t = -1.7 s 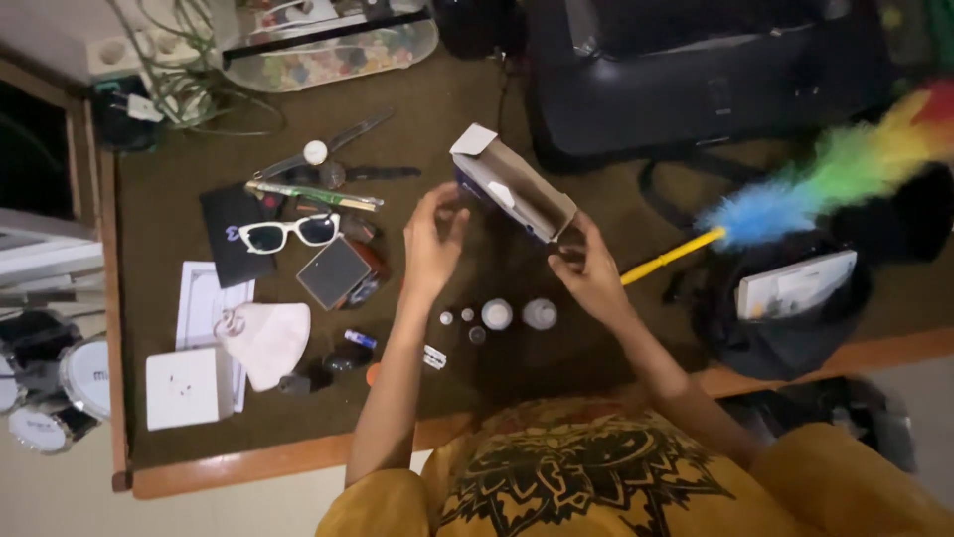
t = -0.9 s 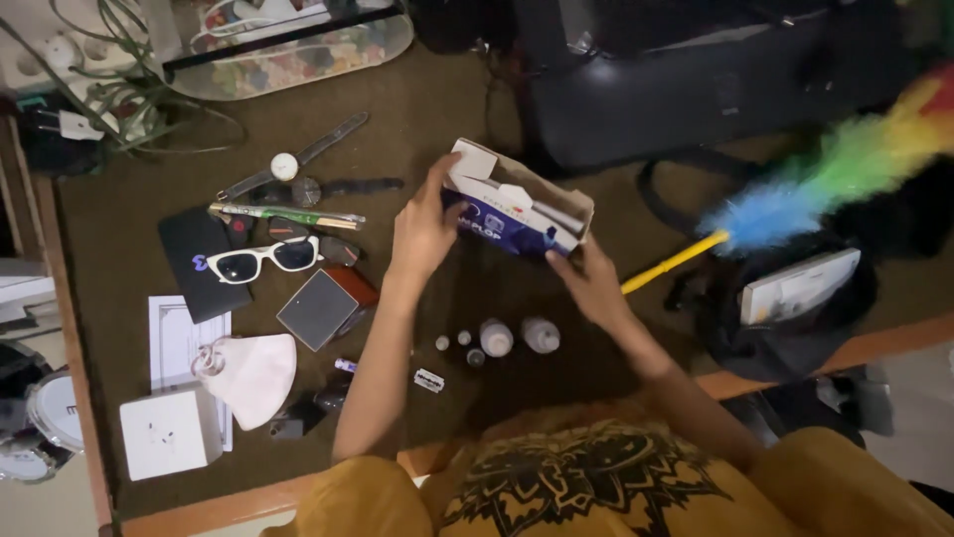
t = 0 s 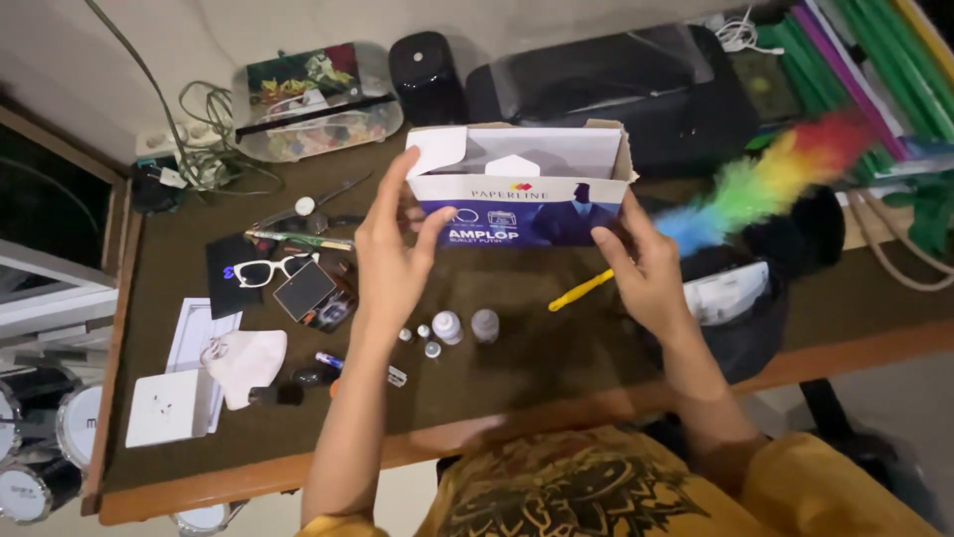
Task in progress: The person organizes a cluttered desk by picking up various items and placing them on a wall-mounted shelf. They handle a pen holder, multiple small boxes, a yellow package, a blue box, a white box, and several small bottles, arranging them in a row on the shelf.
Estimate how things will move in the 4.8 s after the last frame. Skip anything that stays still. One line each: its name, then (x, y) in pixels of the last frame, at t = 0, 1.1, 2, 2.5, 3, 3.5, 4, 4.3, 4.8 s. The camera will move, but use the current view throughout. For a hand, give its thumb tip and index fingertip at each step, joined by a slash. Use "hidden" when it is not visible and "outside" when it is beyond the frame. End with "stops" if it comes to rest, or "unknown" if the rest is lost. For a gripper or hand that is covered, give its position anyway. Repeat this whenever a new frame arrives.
blue and white Paperline envelope box: (519, 188) outside outside outside outside outside hidden hidden hidden
left hand: (450, 210)/(410, 152) outside outside outside outside outside (292, 188)/(291, 174) (313, 325)/(313, 313) (313, 370)/(310, 356)
right hand: (600, 233)/(617, 183) outside outside outside outside outside (635, 109)/(623, 87) (547, 219)/(534, 205) (421, 329)/(406, 314)

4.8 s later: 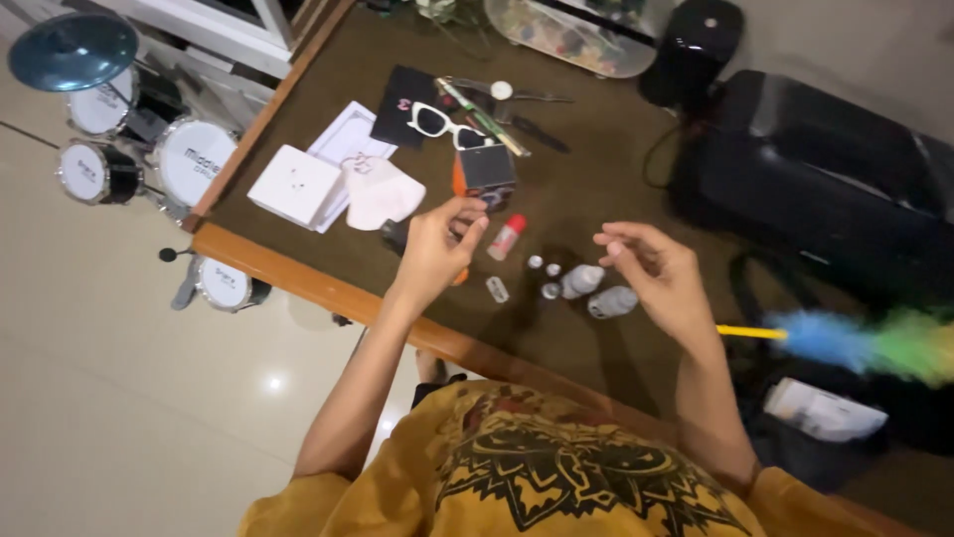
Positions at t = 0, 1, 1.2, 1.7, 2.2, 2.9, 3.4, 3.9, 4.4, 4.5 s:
black and orange box: (486, 173) (494, 174) (498, 183) (502, 186) (507, 181) (573, 243) (604, 243) (652, 147) outside outside
left hand: (481, 222)/(485, 209) (480, 203)/(473, 144) (487, 219)/(487, 159) (500, 216)/(489, 162) (503, 202)/(494, 144) (552, 270)/(560, 181) (583, 275)/(586, 178) (606, 179)/(633, 93) outside outside
right hand: (612, 249)/(604, 227) (502, 223)/(530, 192) (497, 222)/(528, 193) (493, 221)/(525, 197) (501, 233)/(537, 193) (561, 303)/(597, 235) (587, 301)/(634, 237) (636, 204)/(698, 141) (781, 8)/outside outside

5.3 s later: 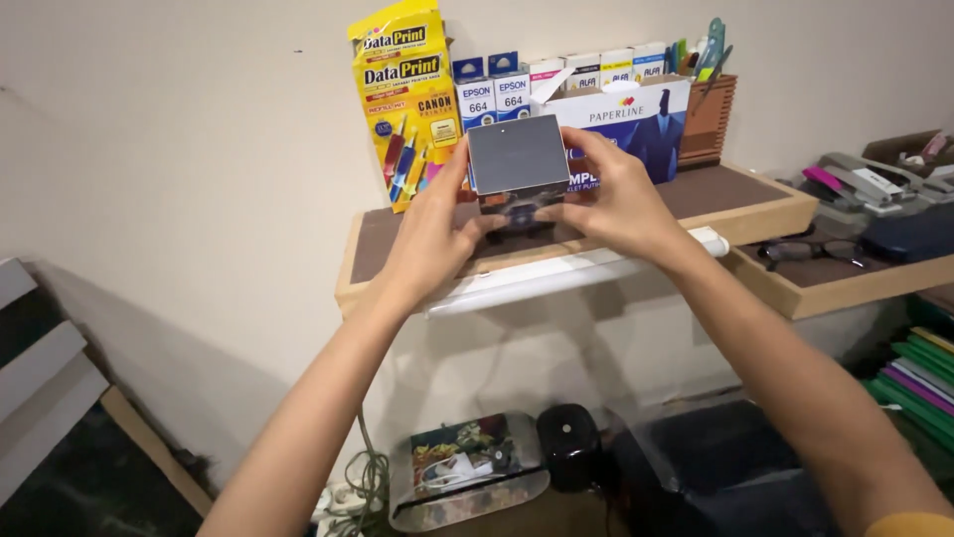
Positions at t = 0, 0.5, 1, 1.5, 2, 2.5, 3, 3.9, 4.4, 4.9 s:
black and orange box: (517, 172) (503, 150) (499, 160) stops
left hand: (501, 224)/(469, 131) (502, 186)/(471, 113) (494, 179)/(473, 139) (470, 179)/(471, 156) (503, 426)/(501, 415) outside outside outside outside outside
right hand: (543, 220)/(555, 132) (529, 180)/(532, 118) (546, 169)/(547, 147) (567, 167)/(567, 156) (667, 331)/(662, 306) outside outside outside outside outside

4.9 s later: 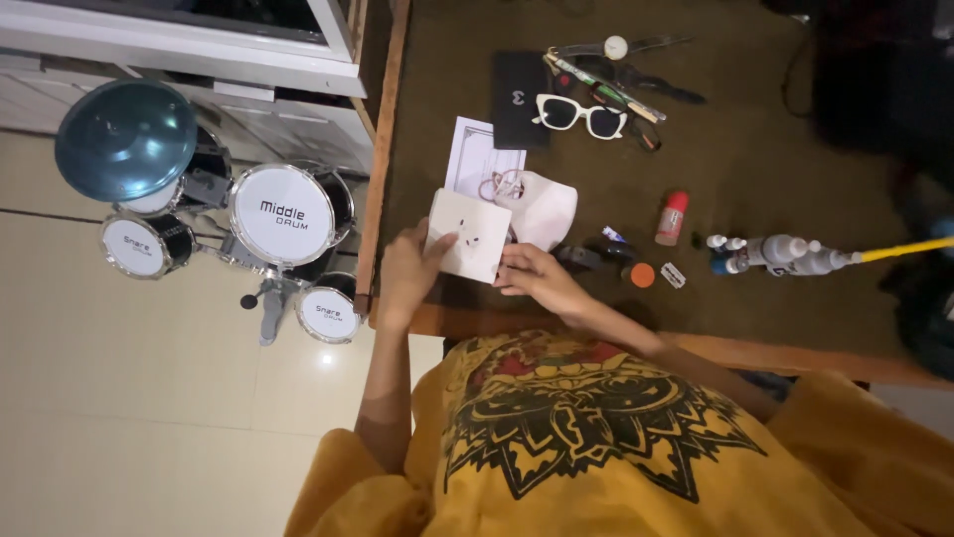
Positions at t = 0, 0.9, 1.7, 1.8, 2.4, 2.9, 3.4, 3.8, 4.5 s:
white AirPods box: (468, 236) (760, 239) outside outside outside hidden hidden hidden hidden
left hand: (457, 233)/(432, 222) (725, 258)/(715, 209) (933, 177)/outside outside outside unknown
right hand: (501, 274)/(502, 250) (763, 300)/(792, 256) outside outside outside unknown

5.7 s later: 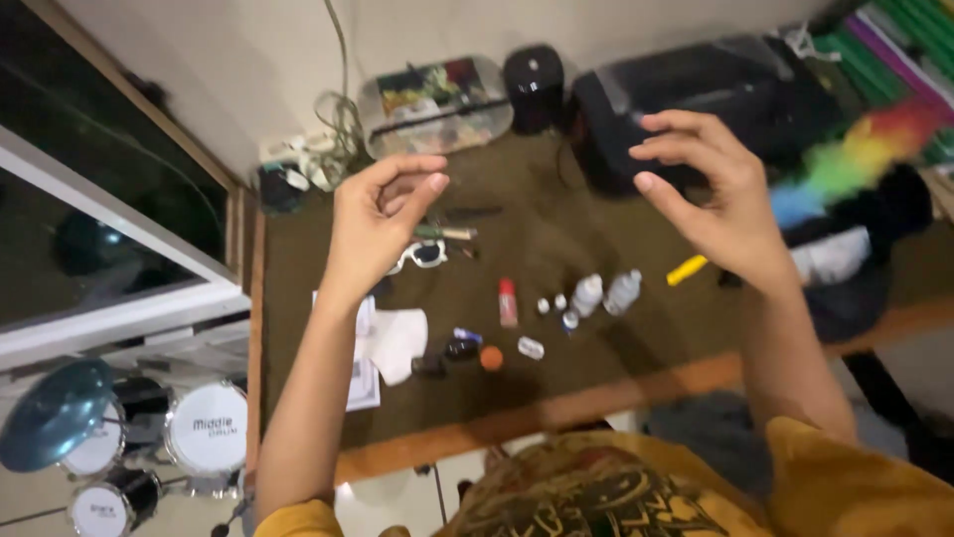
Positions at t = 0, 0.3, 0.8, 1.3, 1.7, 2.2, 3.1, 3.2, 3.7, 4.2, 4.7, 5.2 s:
clear dropper bottle with black and white label: (622, 292) (622, 292) (622, 292) (622, 292) (622, 292) (622, 292) (624, 298) (627, 303) (587, 324) (514, 337) (465, 306) (454, 304)
left hand: (441, 181)/(444, 169) (478, 270)/(479, 254) (518, 335)/(518, 323) (598, 317)/(597, 305) (635, 321)/(628, 310) (634, 336)/(608, 312) (634, 342)/(598, 316) (634, 335)/(599, 315) (610, 351)/(584, 332) (528, 364)/(506, 334) (444, 385)/(422, 353) (441, 375)/(428, 359)
right hand: (643, 174)/(638, 154) (629, 270)/(623, 249) (621, 343)/(614, 329) (658, 313)/(650, 298) (664, 290)/(653, 267) (636, 301)/(625, 282) (629, 295)/(621, 277) (632, 294)/(624, 277) (587, 318)/(579, 300) (519, 346)/(508, 320) (469, 312)/(463, 291) (463, 329)/(450, 317)

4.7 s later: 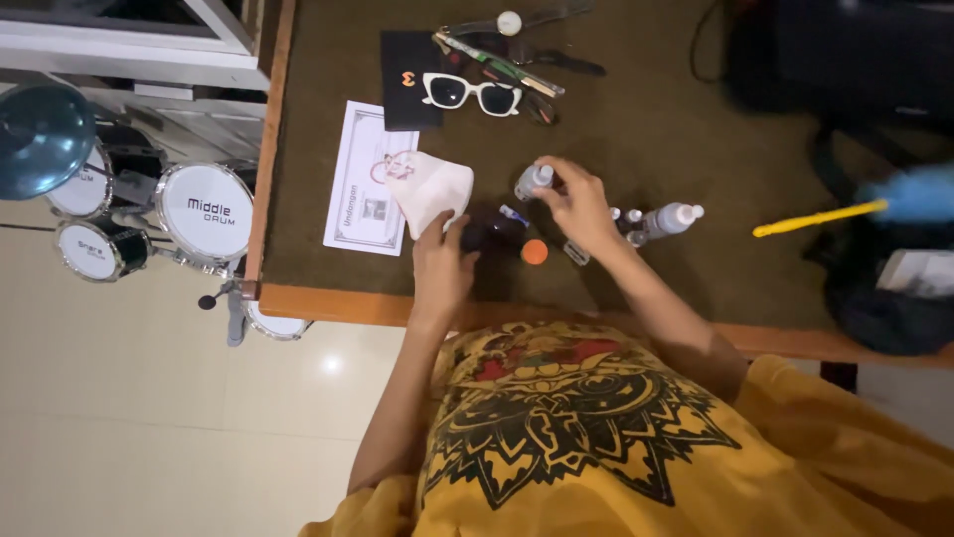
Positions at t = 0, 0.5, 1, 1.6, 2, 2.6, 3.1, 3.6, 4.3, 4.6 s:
small black vape device: (471, 236) (468, 234) (459, 241) (499, 186) outside hidden hidden hidden hidden hidden
left hand: (476, 256)/(464, 216) (477, 246)/(466, 223) (469, 259)/(461, 221) (503, 213)/(501, 159) outside unknown
right hand: (534, 190)/(537, 162) (528, 211)/(520, 193) (480, 256)/(479, 217) (523, 200)/(516, 158) (616, 8)/outside unknown

